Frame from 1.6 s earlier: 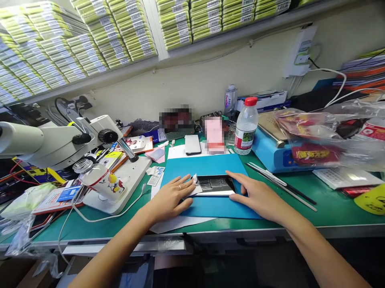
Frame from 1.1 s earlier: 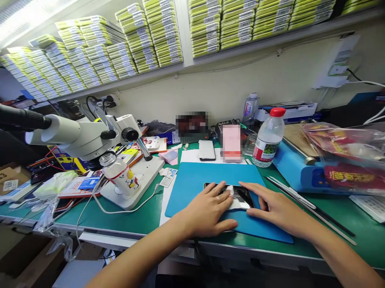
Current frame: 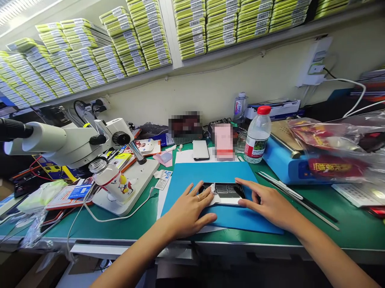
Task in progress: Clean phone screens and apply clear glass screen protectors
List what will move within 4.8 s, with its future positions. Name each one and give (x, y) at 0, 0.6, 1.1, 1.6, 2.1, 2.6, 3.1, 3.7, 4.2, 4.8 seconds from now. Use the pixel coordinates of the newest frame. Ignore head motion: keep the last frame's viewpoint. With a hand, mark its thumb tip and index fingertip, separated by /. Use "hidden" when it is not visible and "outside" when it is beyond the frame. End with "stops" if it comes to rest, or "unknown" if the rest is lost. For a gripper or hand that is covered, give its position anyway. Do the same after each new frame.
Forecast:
white cleaning wipe: (212, 191) (234, 194) (207, 194) (240, 192) (207, 190) (202, 198) (207, 203) (245, 191) (202, 189) (242, 196)
left hand: (218, 218)/(219, 196) (239, 217)/(236, 195) (206, 206)/(210, 198) (246, 205)/(242, 190) (207, 202)/(209, 191) (201, 212)/(204, 198) (206, 219)/(208, 203) (267, 213)/(248, 188) (206, 204)/(204, 188) (264, 222)/(243, 191)
right hand: (238, 197)/(234, 179) (237, 202)/(233, 178) (240, 198)/(235, 176) (242, 195)/(237, 176) (242, 193)/(237, 177) (240, 202)/(235, 178) (246, 191)/(236, 176) (247, 187)/(240, 174) (244, 188)/(237, 175) (242, 188)/(236, 175)

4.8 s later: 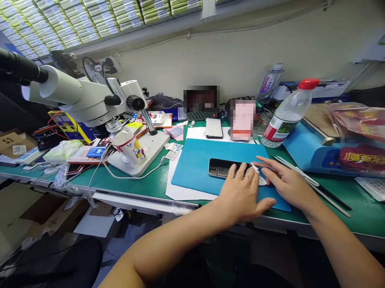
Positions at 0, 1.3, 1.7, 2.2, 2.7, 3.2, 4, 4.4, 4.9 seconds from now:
white cleaning wipe: (258, 175) (258, 180) (214, 171) (229, 164) (250, 164) (218, 170) (235, 164) (255, 175) (217, 168)
left hand: (278, 200)/(259, 171) (256, 194)/(259, 181) (209, 181)/(214, 169) (229, 173)/(229, 166) (258, 176)/(254, 165) (217, 182)/(220, 171) (244, 179)/(236, 162) (269, 197)/(256, 172) (222, 180)/(216, 165)
right hand: (260, 168)/(253, 156) (265, 171)/(253, 159) (266, 172)/(253, 160) (262, 169)/(252, 159) stops

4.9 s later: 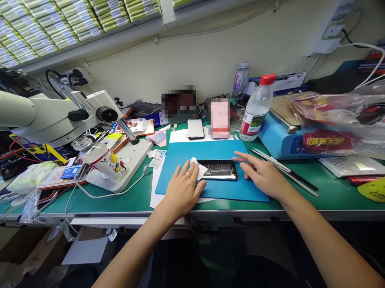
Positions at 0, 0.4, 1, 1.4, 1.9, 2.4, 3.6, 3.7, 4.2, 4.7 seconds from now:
white cleaning wipe: (199, 169) (231, 163) (195, 171) (196, 171) (206, 166) (229, 168) (211, 176) (219, 174) (219, 175) (195, 170)
left hand: (204, 180)/(199, 166) (238, 175)/(230, 162) (198, 182)/(195, 169) (199, 182)/(198, 170) (214, 177)/(207, 164) (238, 178)/(230, 165) (221, 195)/(215, 174) (231, 196)/(223, 173) (226, 194)/(225, 176) (200, 181)/(199, 168)
right hand: (240, 162)/(232, 152) (242, 162)/(234, 151) (242, 163)/(232, 156) (242, 163)/(232, 156) (236, 165)/(231, 156) (234, 179)/(229, 155) (231, 182)/(229, 155) (230, 189)/(227, 156) (231, 180)/(227, 156) (230, 182)/(227, 157)

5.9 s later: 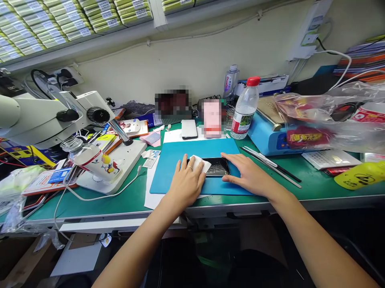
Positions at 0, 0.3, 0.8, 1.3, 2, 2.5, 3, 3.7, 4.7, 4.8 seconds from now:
white cleaning wipe: (201, 165) (204, 164) (211, 169) (214, 165) (218, 160) (201, 159) (186, 159) (176, 162) hidden hidden
left hand: (204, 174)/(203, 163) (209, 174)/(206, 163) (215, 182)/(215, 169) (218, 174)/(217, 165) (222, 168)/(220, 159) (203, 168)/(204, 159) (183, 159)/(184, 164) (182, 165)/(183, 156) (190, 179)/(190, 146) (190, 177)/(190, 146)
right hand: (221, 178)/(219, 154) (220, 180)/(219, 151) (221, 179)/(222, 153) (221, 177)/(222, 153) (220, 178)/(222, 153) (222, 176)/(223, 150) (221, 174)/(222, 151) (192, 157)/(188, 160) stops

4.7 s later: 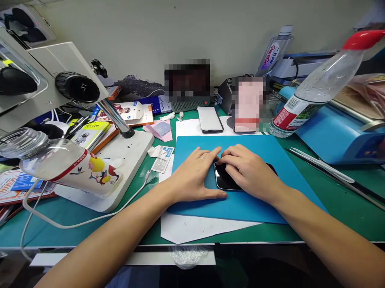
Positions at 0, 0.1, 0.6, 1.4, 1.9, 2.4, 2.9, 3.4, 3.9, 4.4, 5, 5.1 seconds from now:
left hand: (227, 197)/(226, 148) (226, 195)/(227, 148) (225, 192)/(225, 147) (225, 193)/(230, 149) (225, 194)/(234, 148) (225, 194)/(234, 148) (224, 193)/(233, 147) (225, 193)/(225, 157) (227, 194)/(222, 165) stops

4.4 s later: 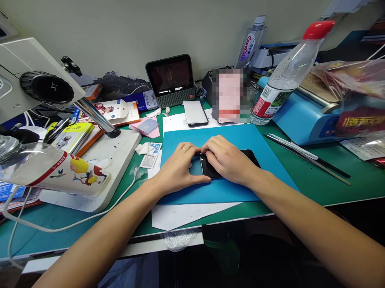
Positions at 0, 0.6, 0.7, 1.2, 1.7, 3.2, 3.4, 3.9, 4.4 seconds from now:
white cleaning wipe: hidden hidden hidden hidden hidden (202, 156) (206, 157) (222, 164) (239, 165)
clear glass screen protector: hidden hidden hidden (236, 160) (226, 144) stops
left hand: (212, 179)/(206, 155) (212, 179)/(207, 155) (212, 179)/(207, 155) (211, 180)/(207, 154) (211, 171)/(202, 153) (198, 158)/(200, 157) (208, 165)/(211, 160) (247, 198)/(237, 170) (296, 209)/(246, 165)
right hand: (207, 151)/(204, 156) (205, 153)/(204, 158) (205, 153)/(204, 157) (206, 151)/(202, 152) (245, 135)/(238, 136) (261, 144)/(245, 139) (263, 145)/(246, 140) (264, 146)/(247, 141) (260, 146)/(247, 141)

